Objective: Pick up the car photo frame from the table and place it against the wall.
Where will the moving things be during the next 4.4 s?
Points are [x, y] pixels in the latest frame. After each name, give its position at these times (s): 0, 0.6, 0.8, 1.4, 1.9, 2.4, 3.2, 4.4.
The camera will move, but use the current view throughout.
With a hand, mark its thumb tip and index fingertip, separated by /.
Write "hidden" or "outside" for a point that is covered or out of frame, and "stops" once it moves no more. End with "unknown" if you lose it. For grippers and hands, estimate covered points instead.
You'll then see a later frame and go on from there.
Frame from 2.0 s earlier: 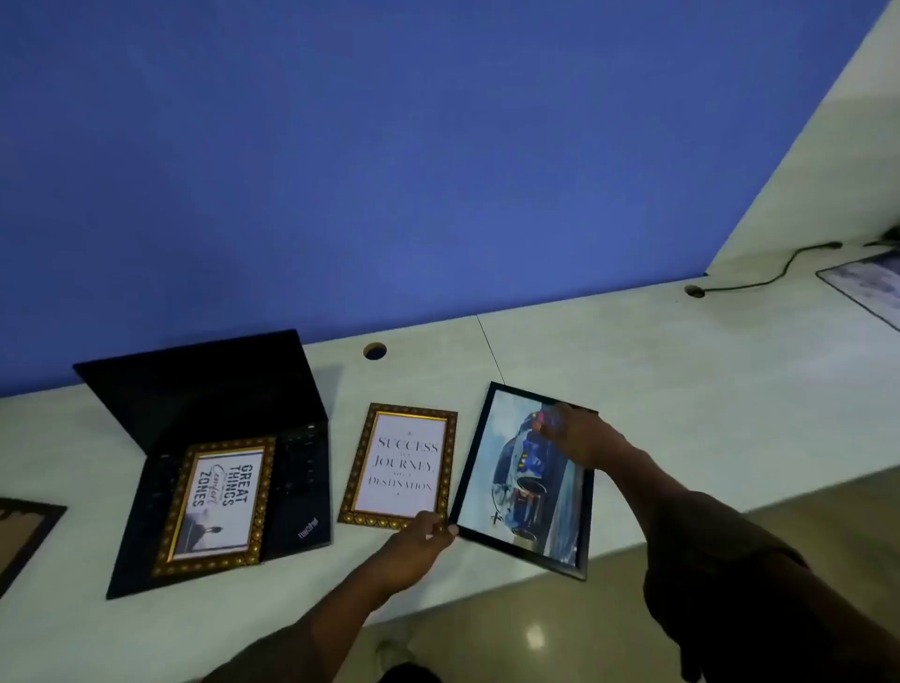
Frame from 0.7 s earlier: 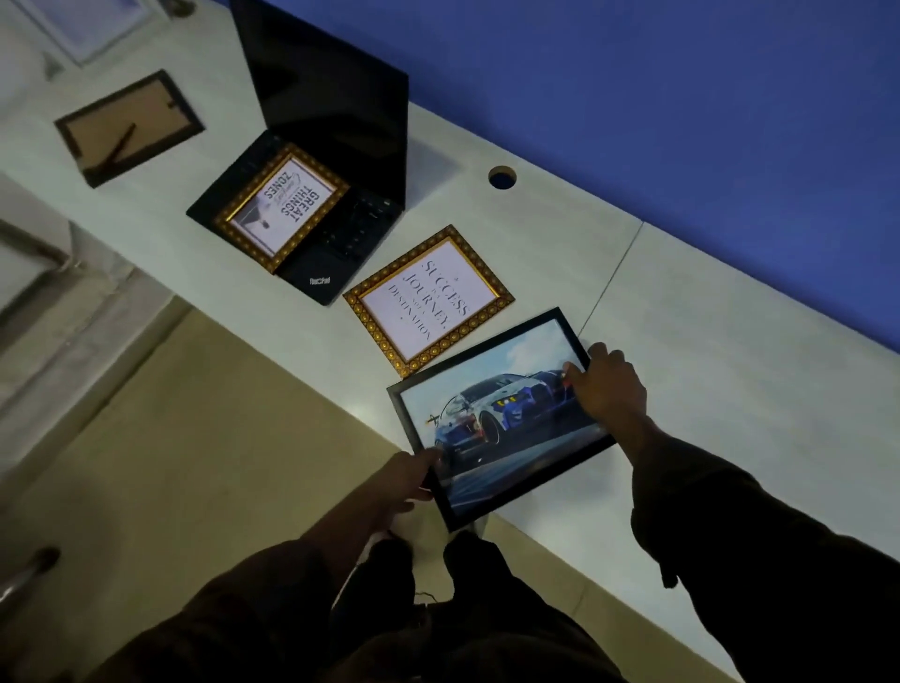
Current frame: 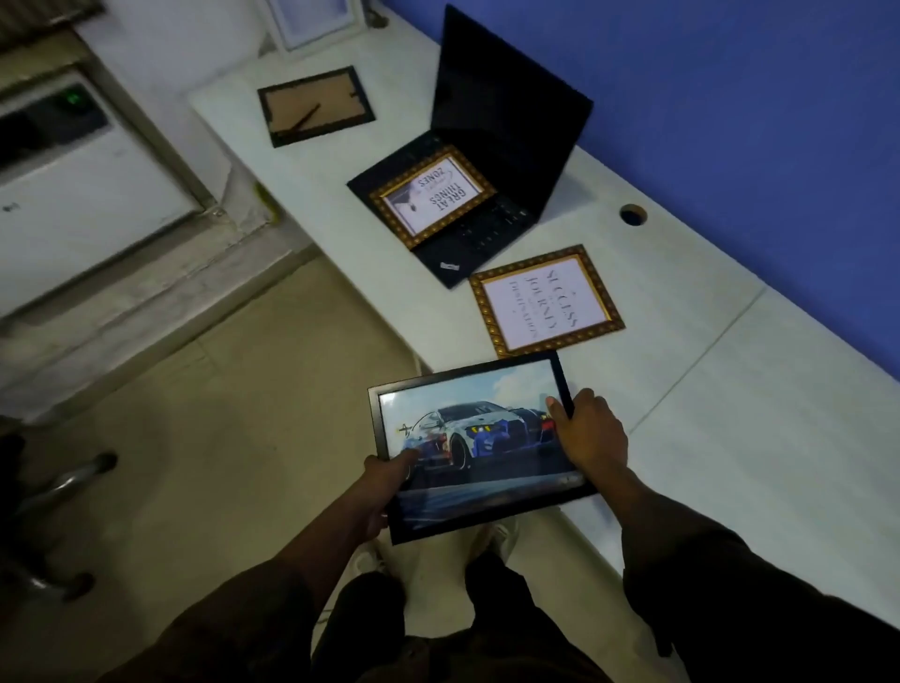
black-framed car photo: [478, 444] [276, 318] [233, 236] outside outside outside outside outside
left hand: [422, 446]/[398, 465] [201, 311]/[198, 321] [156, 238]/[158, 245] outside outside outside outside outside/[231, 3]
right hand: [552, 397]/[578, 409] [385, 263]/[410, 293] [349, 185]/[376, 212] outside outside outside [491, 10]/[510, 29] outside

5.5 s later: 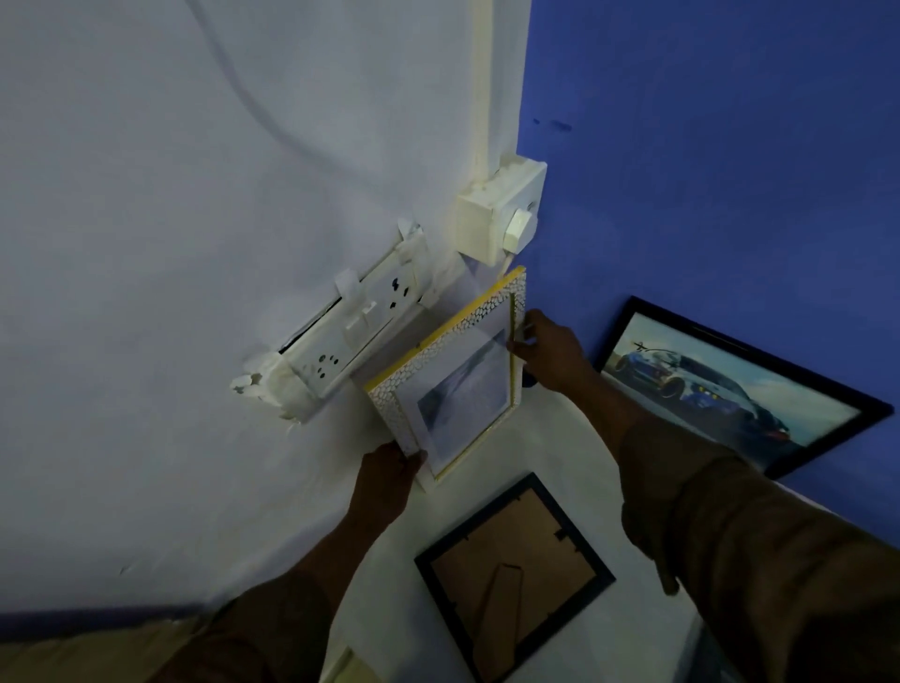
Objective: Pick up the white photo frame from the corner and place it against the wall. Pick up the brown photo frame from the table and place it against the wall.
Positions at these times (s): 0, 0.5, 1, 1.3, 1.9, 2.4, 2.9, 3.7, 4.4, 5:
white patterned "Small Steps" frame: [457, 383] [530, 462] outside outside outside hidden outside outside outside outside
left hand: [413, 459]/[427, 480] [456, 495]/[449, 485] outside/[636, 678] outside outside outside outside outside outside outside
right hand: [509, 344]/[522, 335] [617, 447]/[611, 438] outside outside unknown

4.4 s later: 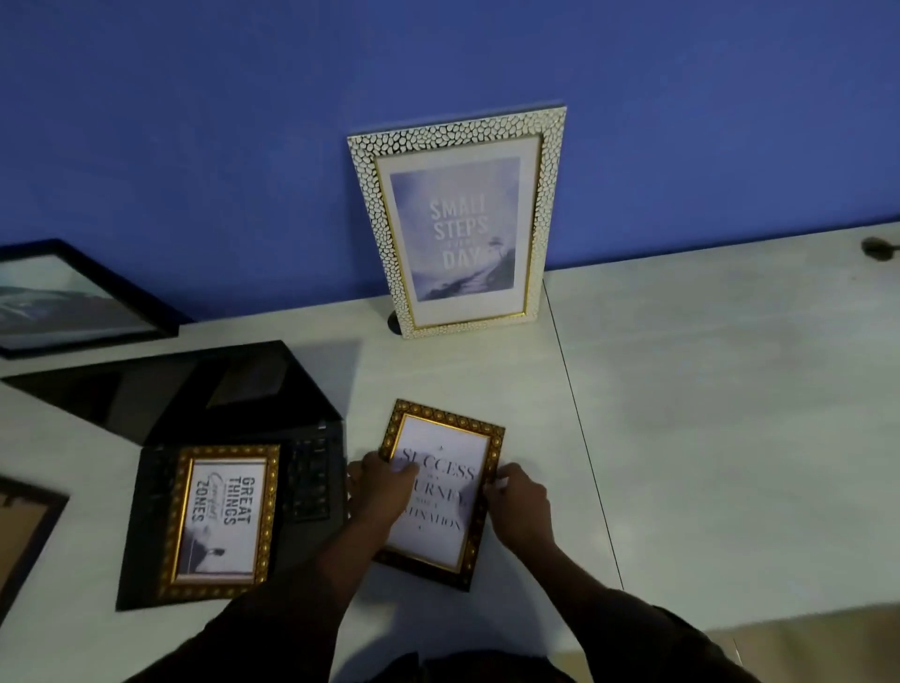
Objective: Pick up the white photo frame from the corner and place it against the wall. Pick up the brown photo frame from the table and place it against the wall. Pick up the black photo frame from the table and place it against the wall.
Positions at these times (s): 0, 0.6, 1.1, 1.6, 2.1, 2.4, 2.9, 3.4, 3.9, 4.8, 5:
brown-gold "Success is a Journey" frame: [436, 491] [402, 492] [95, 616] outside outside outside outside outside outside stops
dark "Stay Focused" frame: [20, 535] [20, 535] [20, 535] [20, 535] [20, 535] [20, 535] [20, 535] [20, 535] [12, 560] outside outside
left hand: [417, 463]/[388, 467] [318, 498]/[322, 494] outside outside outside outside outside outside outside outside outside
right hand: [492, 486]/[494, 487] [452, 476]/[449, 498] [90, 601]/[112, 606] outside outside outside outside outside outside/[1, 479] outside outside

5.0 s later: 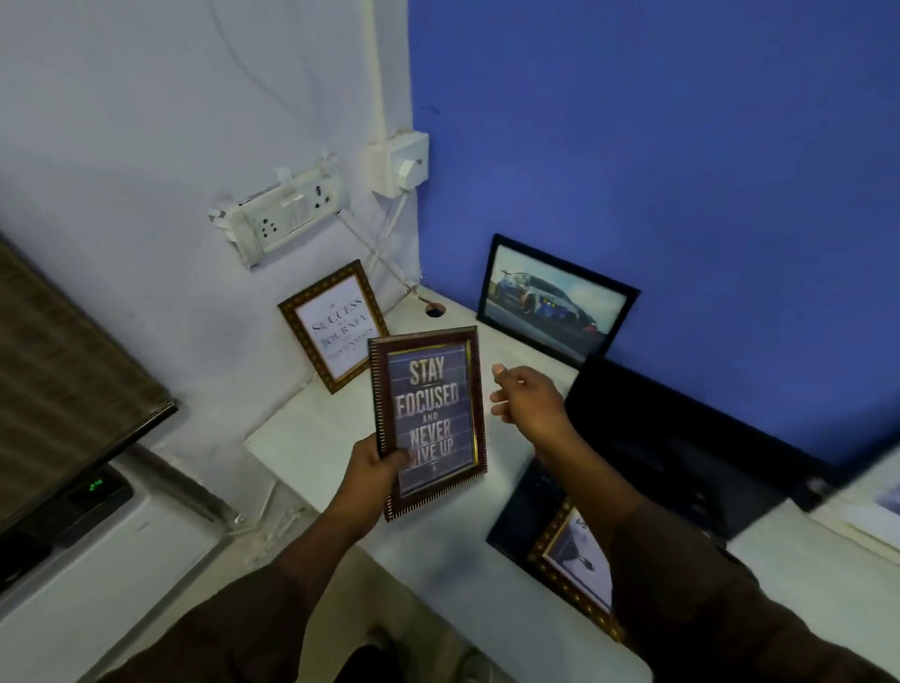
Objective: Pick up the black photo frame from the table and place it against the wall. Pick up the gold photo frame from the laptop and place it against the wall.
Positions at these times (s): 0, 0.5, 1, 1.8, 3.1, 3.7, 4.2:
dark "Stay Focused" frame: [429, 420] [542, 500] [729, 654] outside outside stops
left hand: [410, 453]/[416, 432] [500, 560]/[516, 526] outside/[688, 677] outside outside outside [715, 673]/[700, 676]
right hand: [496, 363]/[494, 386] [654, 512]/[607, 515] outside outside outside outside outside

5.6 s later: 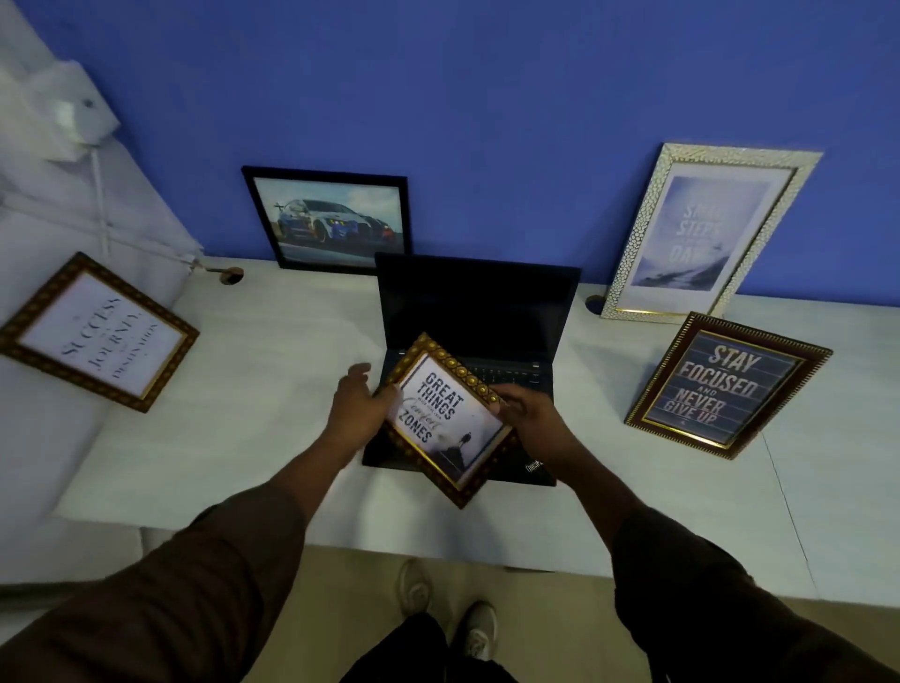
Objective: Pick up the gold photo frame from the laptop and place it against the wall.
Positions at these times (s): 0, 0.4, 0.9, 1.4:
gold "Great Things" frame: [446, 418] [402, 395] [312, 399] [272, 362]
left hand: [400, 385]/[375, 369] [333, 387]/[348, 385] [219, 391]/[281, 393] [176, 345]/[219, 345]
right hand: [492, 402]/[482, 399] [466, 351]/[449, 359] [355, 336]/[341, 353] [296, 286]/[274, 317]

